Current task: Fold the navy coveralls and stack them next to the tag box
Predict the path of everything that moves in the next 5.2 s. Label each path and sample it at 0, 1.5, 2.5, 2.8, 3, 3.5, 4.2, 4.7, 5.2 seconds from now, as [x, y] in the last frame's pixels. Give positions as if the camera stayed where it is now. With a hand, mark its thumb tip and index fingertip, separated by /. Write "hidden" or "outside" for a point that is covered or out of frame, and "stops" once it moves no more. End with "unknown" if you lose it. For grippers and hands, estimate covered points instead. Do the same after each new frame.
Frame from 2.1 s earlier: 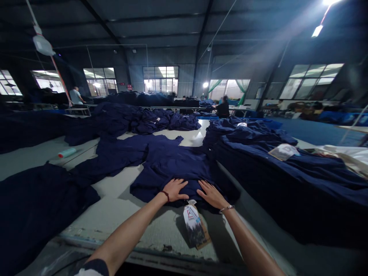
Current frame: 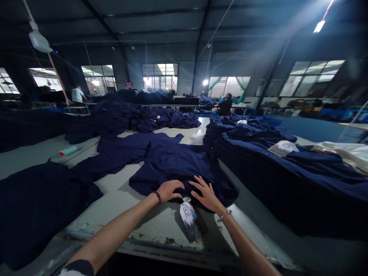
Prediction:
navy coverall with hang tags: [182, 170] [182, 170] [183, 171] [183, 172] [183, 170] [182, 170] [182, 170] [181, 176] [179, 180]
left hand: [183, 197]/[186, 190] [183, 203]/[184, 200] [181, 197]/[185, 198] [183, 196]/[185, 196] [186, 189]/[186, 196] [189, 201]/[188, 193] [182, 182]/[184, 181] [178, 208]/[182, 186] [180, 184]/[178, 171]
right hand: [192, 192]/[188, 184] [195, 199]/[189, 198] [188, 199]/[189, 202] [190, 199]/[188, 197] [191, 193]/[191, 195] [193, 188]/[190, 187] [196, 183]/[192, 181] [190, 202]/[188, 189] [186, 181]/[186, 172]

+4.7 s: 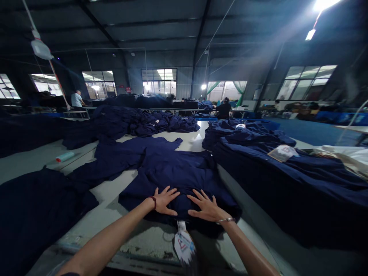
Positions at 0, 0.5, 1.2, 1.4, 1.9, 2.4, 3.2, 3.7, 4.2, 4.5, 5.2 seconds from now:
navy coverall with hang tags: [179, 182] [178, 186] [177, 177] [178, 176] [177, 174] [178, 183] [182, 202] [185, 181] [188, 183] [188, 187] [187, 187]
left hand: [177, 217]/[181, 193] [178, 191]/[177, 177] [178, 160]/[178, 157] [177, 161]/[175, 157] [170, 149]/[172, 151] [169, 152]/[171, 152] [157, 207]/[175, 205] [171, 182]/[179, 182] [178, 196]/[183, 193] [179, 183]/[180, 179] [174, 179]/[169, 169]
right hand: [189, 211]/[187, 196] [185, 187]/[185, 178] [184, 160]/[183, 157] [185, 161]/[186, 158] [190, 154]/[187, 151] [197, 156]/[193, 156] [206, 227]/[190, 213] [203, 190]/[194, 184] [209, 200]/[203, 195] unknown

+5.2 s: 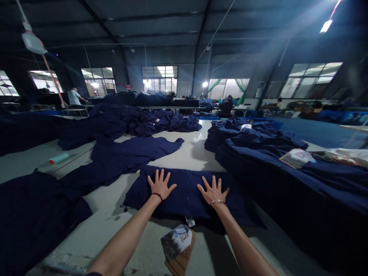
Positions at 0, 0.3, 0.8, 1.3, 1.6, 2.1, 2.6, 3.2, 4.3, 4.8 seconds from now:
navy coverall with hang tags: [189, 194] [188, 197] [188, 195] [188, 187] [187, 189] [184, 215] [184, 208] stops
left hand: [175, 186]/[169, 174] [172, 188]/[168, 178] [174, 218]/[180, 206] [173, 189]/[180, 186] [173, 175]/[183, 169] unknown
right hand: [197, 186]/[202, 178] [200, 189]/[204, 181] [202, 222]/[194, 204] [205, 195]/[196, 186] [206, 177]/[200, 174] [198, 180]/[192, 179] [194, 188]/[193, 188] [205, 180]/[202, 173] [193, 184]/[190, 181] [191, 184]/[188, 178]

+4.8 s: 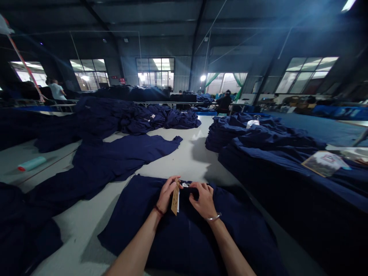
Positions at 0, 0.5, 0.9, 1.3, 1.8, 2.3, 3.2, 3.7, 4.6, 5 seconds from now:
navy coverall with hang tags: [185, 226] [186, 226] [185, 226] [186, 226] [185, 226] [186, 226] [188, 223] [187, 217] [184, 217] [183, 219]
left hand: [176, 182]/[180, 178] [177, 183]/[180, 178] [180, 184]/[182, 178] [186, 191]/[187, 180] [189, 194]/[190, 191] [183, 189]/[185, 188] [165, 206]/[168, 202] [162, 206]/[164, 192] [138, 200]/[136, 181] [142, 202]/[156, 189]
right hand: [193, 195]/[190, 188] [189, 193]/[188, 191] [192, 189]/[188, 189] [196, 187]/[191, 186] [195, 188]/[191, 186] [201, 185]/[197, 183] [215, 203]/[210, 198] [213, 204]/[213, 192] [244, 217]/[247, 199] [242, 220]/[227, 206]

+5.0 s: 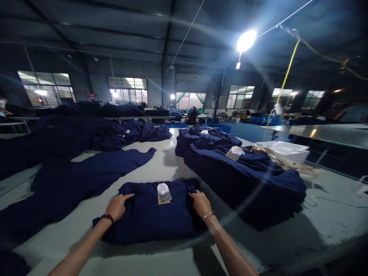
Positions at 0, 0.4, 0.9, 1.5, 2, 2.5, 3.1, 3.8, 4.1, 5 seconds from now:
navy coverall with hang tags: [156, 212] [169, 200] [215, 156] [241, 157] [241, 161] [235, 167] [234, 167] [233, 171] stops
left hand: [120, 207]/[133, 194] [143, 179]/[156, 170] [188, 134]/[200, 129] [215, 132]/[220, 131] [212, 140]/[214, 139] [214, 150]/[212, 145] unknown
right hand: [197, 200]/[188, 194] [204, 184]/[194, 178] [254, 146]/[246, 145] [290, 163]/[286, 162] [269, 162]/[274, 159] [229, 160]/[234, 154] [228, 162]/[234, 156] [230, 164]/[236, 158] [231, 165]/[236, 158] unknown

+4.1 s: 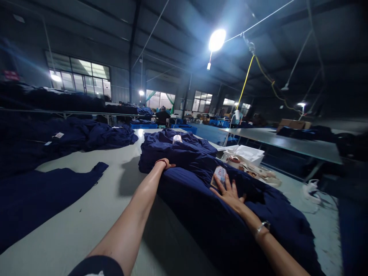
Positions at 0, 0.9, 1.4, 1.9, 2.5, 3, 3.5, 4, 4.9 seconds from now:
navy coverall with hang tags: [214, 196] [211, 196] [209, 196] [196, 196] [199, 197] [201, 204] [196, 199] [191, 183] [190, 173]
stack of folded navy coveralls: [221, 230] [221, 230] [221, 230] [221, 230] [221, 230] [196, 225] [193, 219] [188, 198] [188, 189]

